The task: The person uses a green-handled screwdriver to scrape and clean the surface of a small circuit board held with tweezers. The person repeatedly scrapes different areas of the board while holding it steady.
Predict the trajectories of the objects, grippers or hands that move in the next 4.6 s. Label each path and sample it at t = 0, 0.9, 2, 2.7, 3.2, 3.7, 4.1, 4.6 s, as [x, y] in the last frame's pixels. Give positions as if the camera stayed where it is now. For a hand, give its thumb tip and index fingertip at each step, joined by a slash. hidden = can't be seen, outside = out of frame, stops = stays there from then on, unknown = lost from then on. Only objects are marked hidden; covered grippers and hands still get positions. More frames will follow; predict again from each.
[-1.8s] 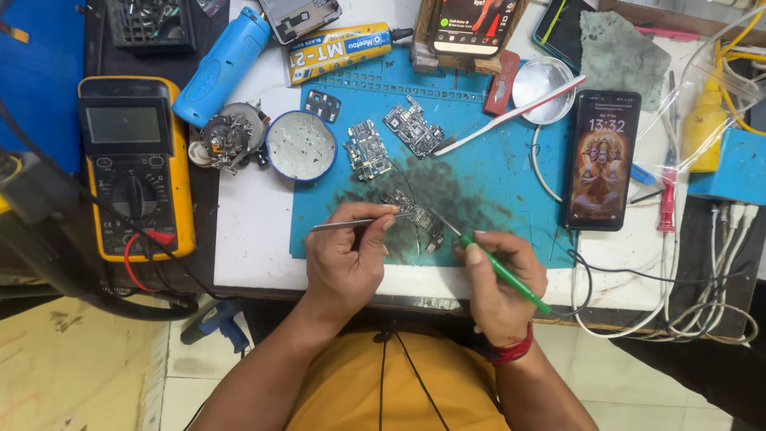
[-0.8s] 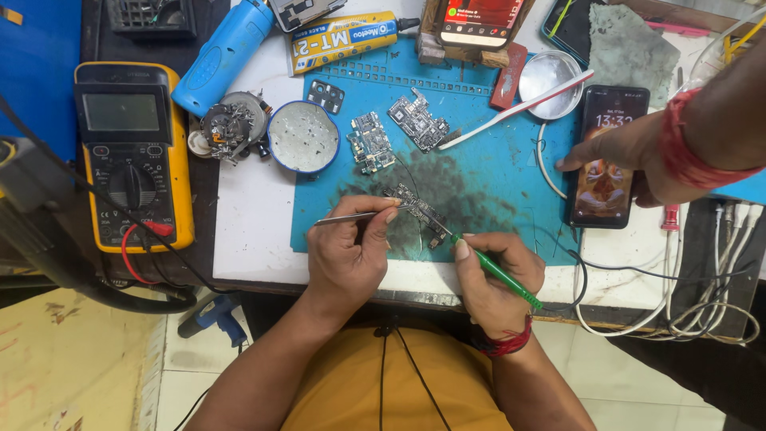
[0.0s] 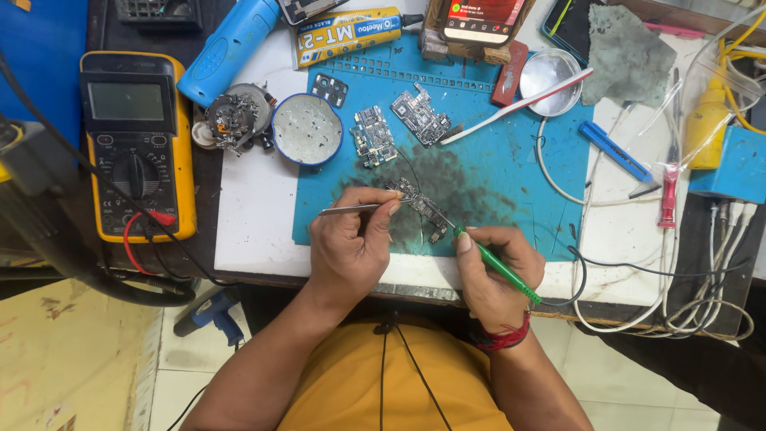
right hand: [467, 235]/[473, 231] [467, 234]/[472, 230] [471, 232]/[472, 212] [477, 239]/[479, 208] [469, 237]/[474, 233] stops

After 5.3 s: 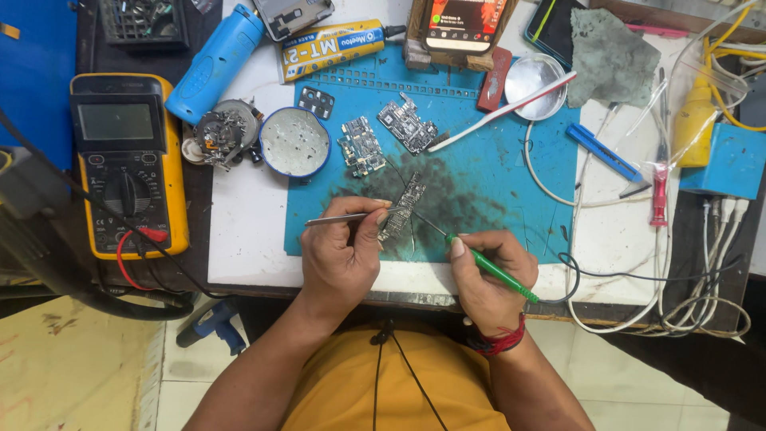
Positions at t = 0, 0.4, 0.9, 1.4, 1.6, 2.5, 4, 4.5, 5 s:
green-handled corded screwdriver-like tool: [478, 256] [484, 252] [421, 235] [465, 252] [466, 270] stops
metal tweezers: [351, 217] [350, 218] [305, 259] [342, 231] [346, 228] stops
small narrow circuit board: [402, 207] [404, 207] [391, 224] [397, 209] stops
left hand: [383, 210]/[379, 202] [382, 212]/[380, 204] [334, 244]/[324, 231] [371, 229]/[366, 220] [376, 227]/[371, 219] stops
right hand: [460, 240]/[465, 239] [468, 238]/[472, 230] [424, 247]/[404, 211] [450, 250]/[449, 212] [453, 257]/[461, 245] [449, 254]/[461, 254] stops

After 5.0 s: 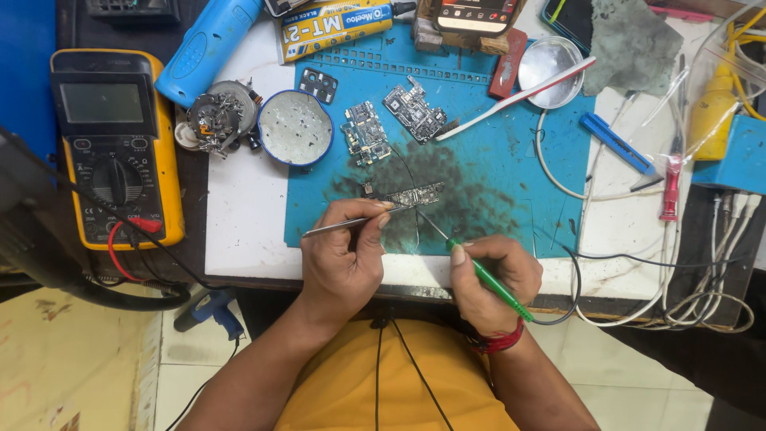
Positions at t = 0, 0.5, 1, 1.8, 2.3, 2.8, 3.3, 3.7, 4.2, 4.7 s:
green-handled corded screwdriver-like tool: [475, 266] [579, 186] [546, 145] [477, 269] [472, 267] stops
right hand: [459, 248]/[470, 250] [566, 172]/[579, 167] [531, 127]/[541, 127] [463, 254]/[474, 250] [455, 250]/[469, 249] stops

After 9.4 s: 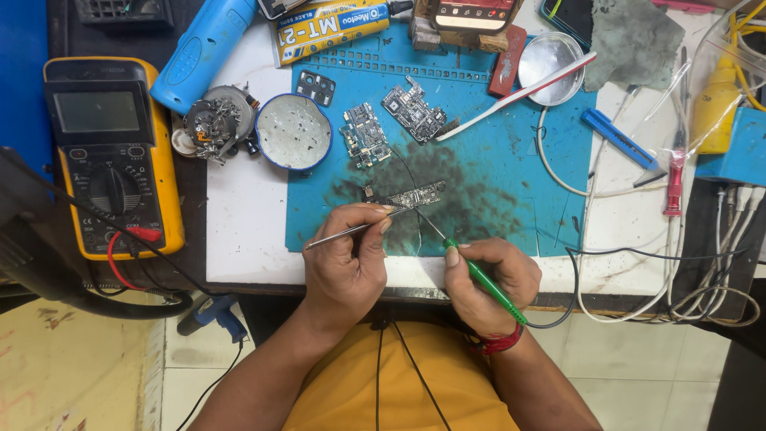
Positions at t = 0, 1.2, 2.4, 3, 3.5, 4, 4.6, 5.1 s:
green-handled corded screwdriver-like tool: [472, 267] [485, 261] [458, 239] [459, 239] [488, 248] [483, 255] stops
metal tweezers: [354, 227] [348, 226] [245, 159] [242, 163] [348, 208] [358, 214] stops
left hand: [385, 218]/[379, 213] [381, 218]/[374, 210] [278, 143]/[268, 134] [272, 146]/[261, 140] [385, 203]/[379, 198] stops
right hand: [454, 250]/[466, 251] [463, 244]/[466, 229] [419, 250]/[438, 211] [431, 249]/[445, 215] [468, 238]/[477, 225] [467, 241]/[476, 236] stops

